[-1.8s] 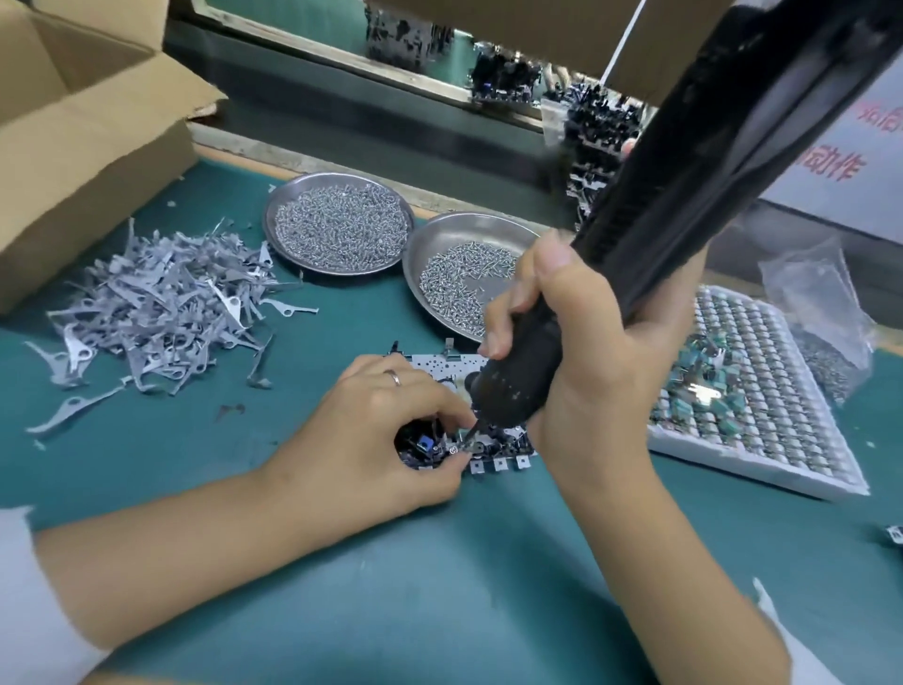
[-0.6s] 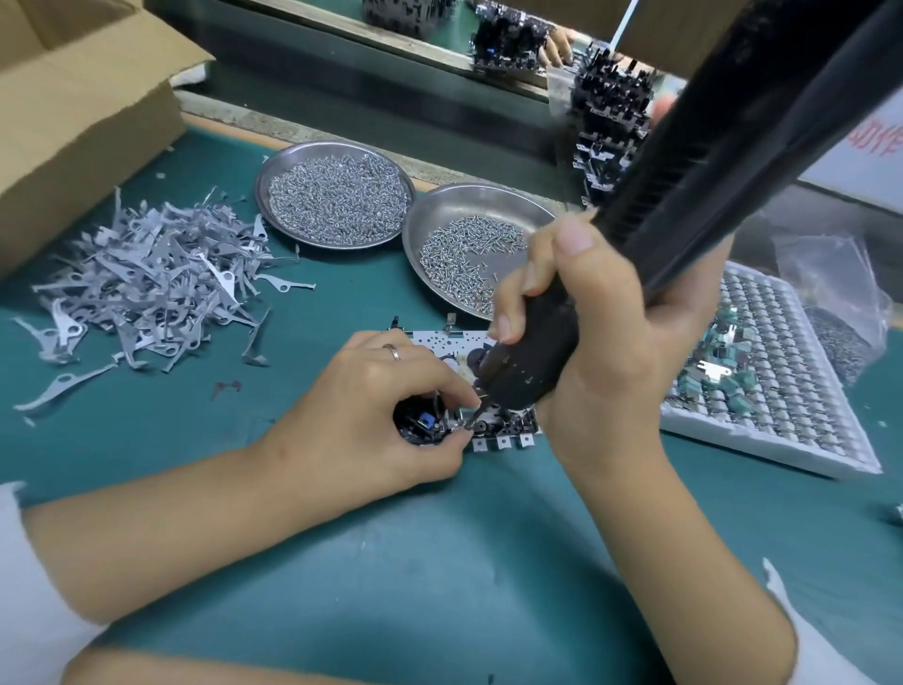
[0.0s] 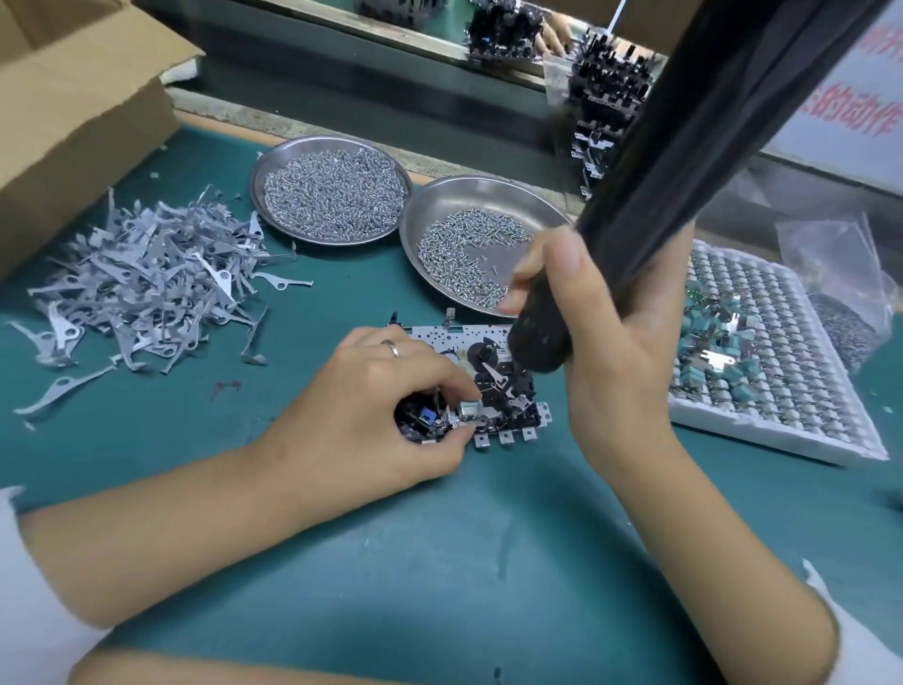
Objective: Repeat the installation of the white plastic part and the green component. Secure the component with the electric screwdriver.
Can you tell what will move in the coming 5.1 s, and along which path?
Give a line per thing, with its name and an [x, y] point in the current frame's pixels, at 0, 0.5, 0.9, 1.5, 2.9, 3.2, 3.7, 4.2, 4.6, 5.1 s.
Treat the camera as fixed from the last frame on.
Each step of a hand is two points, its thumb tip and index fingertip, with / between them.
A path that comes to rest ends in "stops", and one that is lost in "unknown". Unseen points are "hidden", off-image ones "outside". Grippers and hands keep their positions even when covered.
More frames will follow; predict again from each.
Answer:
black electric screwdriver: [705, 120] outside stops
black and silver mechanism board: [463, 388] [484, 394] [491, 392] [494, 393] [753, 574] [832, 598] outside outside stops
left hand: [469, 433]/[477, 403] [478, 427]/[476, 398] [481, 427]/[488, 380] [472, 428]/[451, 393] [488, 383]/[479, 374] [529, 442]/[518, 427] [519, 431]/[508, 422] [474, 356]/[469, 344] [287, 319]/[256, 275] [241, 295]/[207, 272]
right hand: [552, 234]/[608, 190] [548, 325]/[526, 314] [507, 340]/[486, 333] [501, 349]/[478, 343] [627, 567]/[693, 477] [722, 574]/[788, 463] outside [539, 354]/[534, 333] [514, 331]/[497, 306] [508, 341]/[489, 330]

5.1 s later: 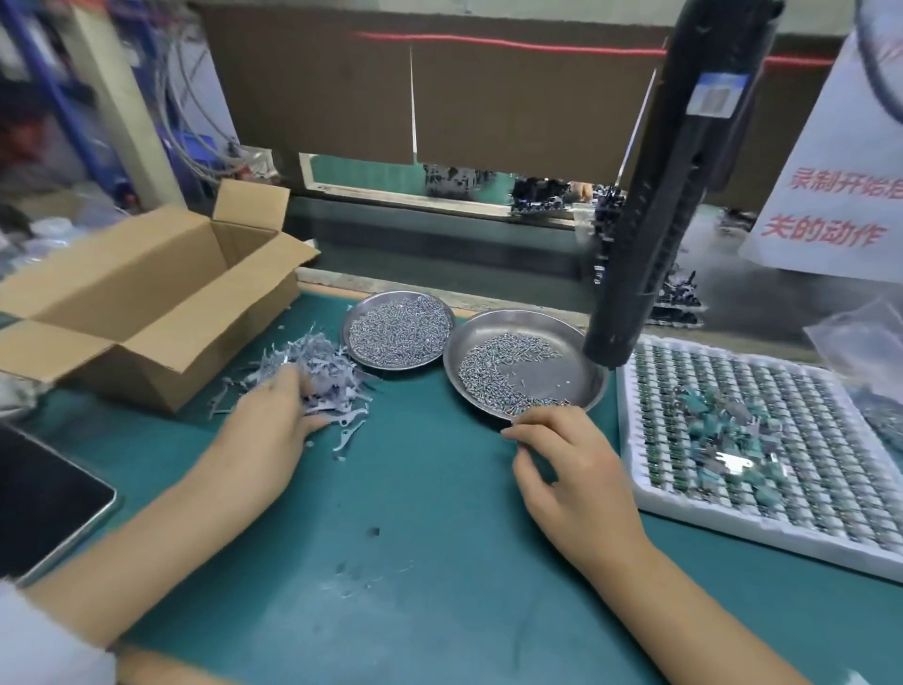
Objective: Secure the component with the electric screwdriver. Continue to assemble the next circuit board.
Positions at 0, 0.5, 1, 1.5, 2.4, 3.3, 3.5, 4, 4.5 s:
black and silver mechanism board: hidden hidden hidden [578, 240] [460, 485] [476, 475] stops
white plastic lever: hidden hidden hidden hidden hidden hidden [491, 468] [479, 470] [473, 485]
left hand: [325, 410]/[305, 395] [551, 299]/[546, 296] [626, 299]/[621, 293] [556, 244]/[534, 233] [404, 493]/[394, 439] [489, 459]/[491, 456] [479, 461]/[489, 464] [471, 467]/[471, 489] [474, 481]/[470, 483]
right hand: [524, 444]/[509, 435] [535, 434]/[517, 406] [521, 434]/[517, 410] [545, 417]/[532, 380] [457, 531]/[454, 457] [508, 463]/[498, 449] [503, 468]/[498, 457] [500, 480]/[488, 466] [484, 499]/[481, 481]

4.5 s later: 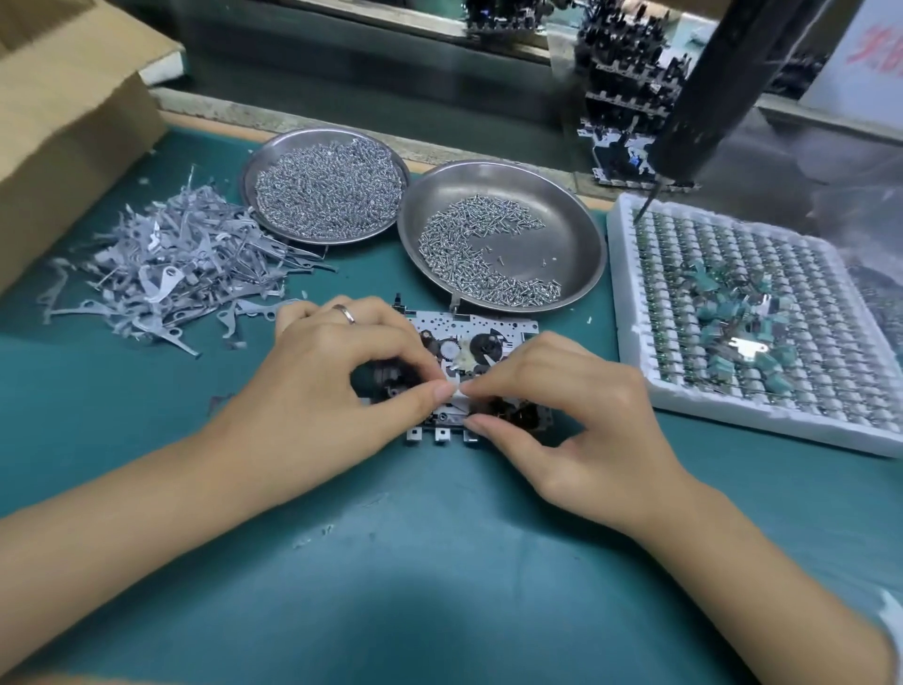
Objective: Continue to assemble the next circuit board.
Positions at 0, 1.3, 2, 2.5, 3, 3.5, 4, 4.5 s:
left hand: [462, 392]/[456, 394] [466, 400]/[447, 409] [463, 402]/[452, 404] [452, 408]/[452, 409] [466, 406]/[458, 396] [330, 212]/[315, 173] [337, 196]/[332, 194] [332, 194]/[341, 193]
right hand: [470, 409]/[465, 387] [508, 397]/[483, 399] [474, 402]/[466, 378] [491, 381]/[482, 367] [519, 342]/[500, 343] [516, 337]/[504, 333] [518, 341]/[497, 342] [505, 280]/[488, 263]

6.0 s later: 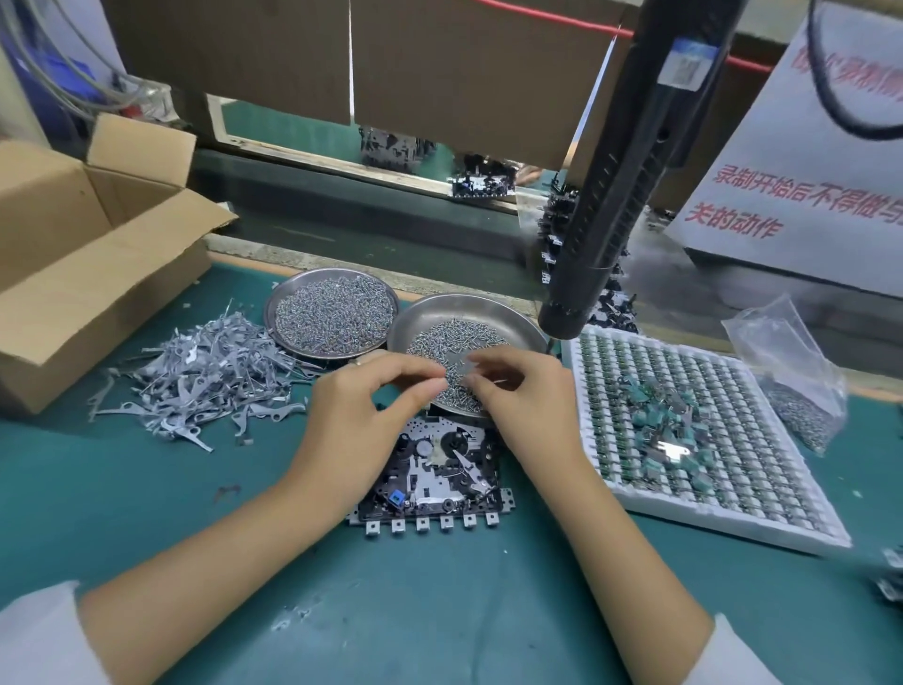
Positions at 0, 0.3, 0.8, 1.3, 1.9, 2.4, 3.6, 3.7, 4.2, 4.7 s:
small green and metal component: hidden hidden hidden hidden hidden hidden [655, 405] [652, 407] [562, 398] [499, 407]
left hand: [440, 385]/[447, 371] [453, 391]/[453, 372] [447, 377]/[446, 368] [450, 378]/[449, 366] [464, 392]/[463, 371] [449, 371]/[459, 348] [460, 387]/[465, 370] [463, 392]/[466, 371] [478, 412]/[488, 392] [482, 414]/[494, 388]
right hand: [469, 375]/[459, 355] [460, 375]/[463, 342] [456, 373]/[452, 345] [455, 377]/[449, 353] [458, 378]/[444, 358] [497, 381]/[489, 379] [666, 406]/[646, 392] [659, 407]/[645, 395] [577, 414]/[554, 380] [512, 415]/[491, 384]

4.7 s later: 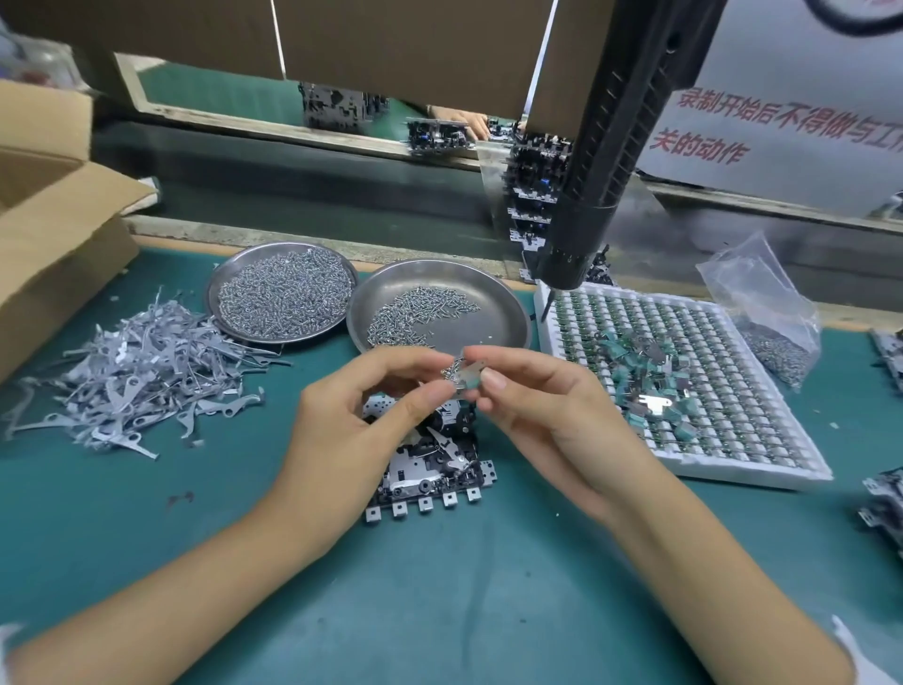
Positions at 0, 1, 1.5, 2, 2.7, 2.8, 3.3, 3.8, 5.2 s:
black electric screwdriver: [632, 85] [632, 85] [632, 85] [632, 85] [632, 85] [632, 85] [632, 85] [618, 34] [497, 240]
black and silver mechanism board: [418, 456] [418, 456] [418, 456] [418, 456] [418, 456] [418, 456] [411, 449] [408, 451] [397, 455]
small green and metal component: [468, 376] [462, 382] [451, 394] [411, 458] [401, 478] [401, 478] [411, 468] [409, 473] hidden
left hand: [450, 386]/[460, 357] [456, 390]/[460, 368] [456, 396]/[453, 354] [374, 380]/[390, 360] [403, 502]/[414, 435] [404, 499]/[411, 432] [418, 492]/[420, 451] [413, 496]/[425, 465] [415, 495]/[406, 461]
right hand: [484, 383]/[459, 352] [466, 393]/[458, 360] [456, 404]/[446, 374] [423, 469]/[409, 456] [417, 484]/[398, 471] [415, 484]/[399, 470] [479, 393]/[459, 362] [528, 172]/[642, 86] [415, 292]/[465, 284]

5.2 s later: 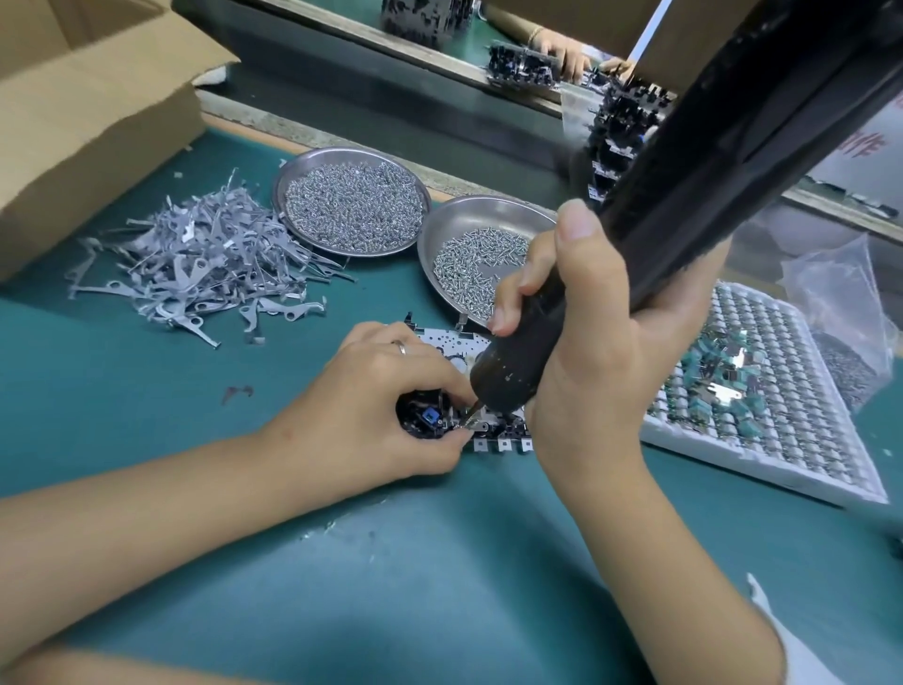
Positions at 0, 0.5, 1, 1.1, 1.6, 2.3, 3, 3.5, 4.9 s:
black electric screwdriver: [705, 162] [696, 162] [696, 173] [705, 175] [770, 132] stops
left hand: [477, 435]/[484, 398] [474, 432]/[483, 402] [472, 434]/[484, 406] [471, 433]/[486, 407] [468, 431]/[481, 396] [468, 427]/[432, 406] [477, 422]/[421, 410] [478, 425]/[420, 400] [434, 323]/[450, 321]
right hand: [568, 213]/[618, 216] [540, 217]/[609, 216] [565, 216]/[617, 208] [569, 214]/[624, 207] [608, 321]/[622, 306] [511, 355]/[504, 341] [509, 359]/[486, 345] [512, 358]/[492, 342] [383, 409]/[440, 360]

